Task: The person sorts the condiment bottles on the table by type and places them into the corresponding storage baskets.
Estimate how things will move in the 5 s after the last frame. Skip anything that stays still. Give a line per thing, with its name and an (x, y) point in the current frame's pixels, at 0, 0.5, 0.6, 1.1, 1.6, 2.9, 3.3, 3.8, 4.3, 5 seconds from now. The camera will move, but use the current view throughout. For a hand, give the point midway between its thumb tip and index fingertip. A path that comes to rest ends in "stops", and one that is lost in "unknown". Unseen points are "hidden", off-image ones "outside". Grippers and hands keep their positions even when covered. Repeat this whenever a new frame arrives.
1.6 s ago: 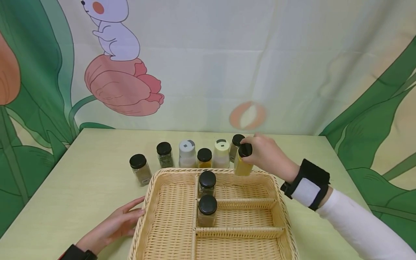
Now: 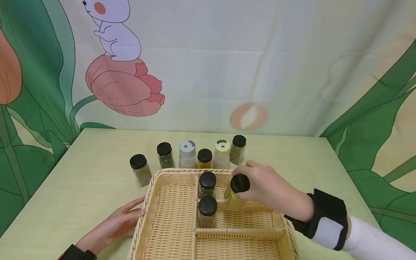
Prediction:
black-lidded jar of yellow spice: (237, 192) (232, 207) (230, 210) (222, 224) (212, 239) (205, 246) stops
right hand: (228, 180) (224, 194) (222, 198) (212, 213) (203, 227) (194, 234) stops

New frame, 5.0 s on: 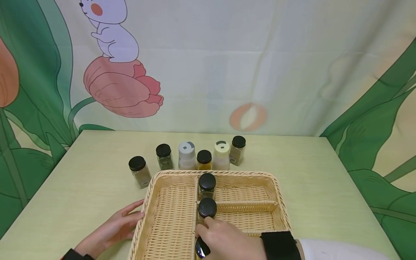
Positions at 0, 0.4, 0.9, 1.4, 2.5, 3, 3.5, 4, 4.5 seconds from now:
right hand: (193, 236) (194, 235) (194, 223) (206, 188) (220, 145) (224, 138) stops

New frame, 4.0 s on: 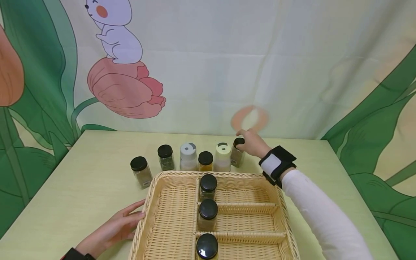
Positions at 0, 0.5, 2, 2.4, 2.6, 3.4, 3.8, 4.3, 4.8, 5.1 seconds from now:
black-lidded jar of brown spice: (238, 152) (238, 152) (237, 153) (240, 150) (242, 146) (245, 145) (243, 152) (240, 160) (238, 167) (237, 172)
right hand: (229, 139) (228, 141) (227, 142) (231, 139) (233, 137) (235, 136) (233, 142) (230, 149) (228, 156) (227, 159)

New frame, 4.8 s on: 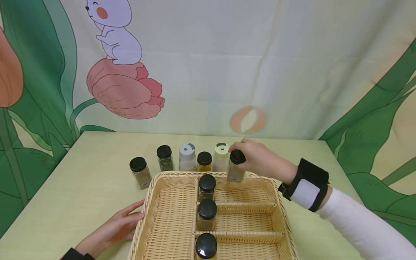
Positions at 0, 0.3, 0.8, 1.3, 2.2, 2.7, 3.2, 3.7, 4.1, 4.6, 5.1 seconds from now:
black-lidded jar of brown spice: (237, 166) (236, 171) (234, 180) (233, 190) (230, 204) (229, 209) (227, 212) (227, 214) (226, 215) stops
right hand: (227, 155) (226, 159) (225, 170) (223, 180) (222, 192) (219, 196) (219, 200) (218, 202) (217, 204) stops

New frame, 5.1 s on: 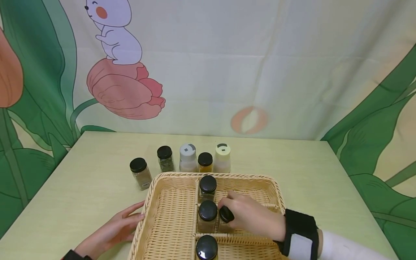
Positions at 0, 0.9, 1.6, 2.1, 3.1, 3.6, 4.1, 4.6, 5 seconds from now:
right hand: (217, 207) (218, 208) (217, 208) (217, 207) (240, 187) (256, 186) (268, 184) (273, 190) (271, 193)

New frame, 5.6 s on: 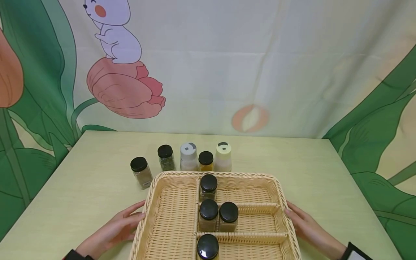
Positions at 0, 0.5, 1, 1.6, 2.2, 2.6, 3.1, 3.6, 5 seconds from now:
black-lidded jar of brown spice: (142, 173) (142, 173) (142, 173) (142, 173) (142, 173) (142, 173) (143, 173) (143, 172) (143, 163)
left hand: (148, 197) (148, 197) (148, 200) (137, 183) (137, 157) (145, 156) (149, 158) (150, 160) (149, 154)

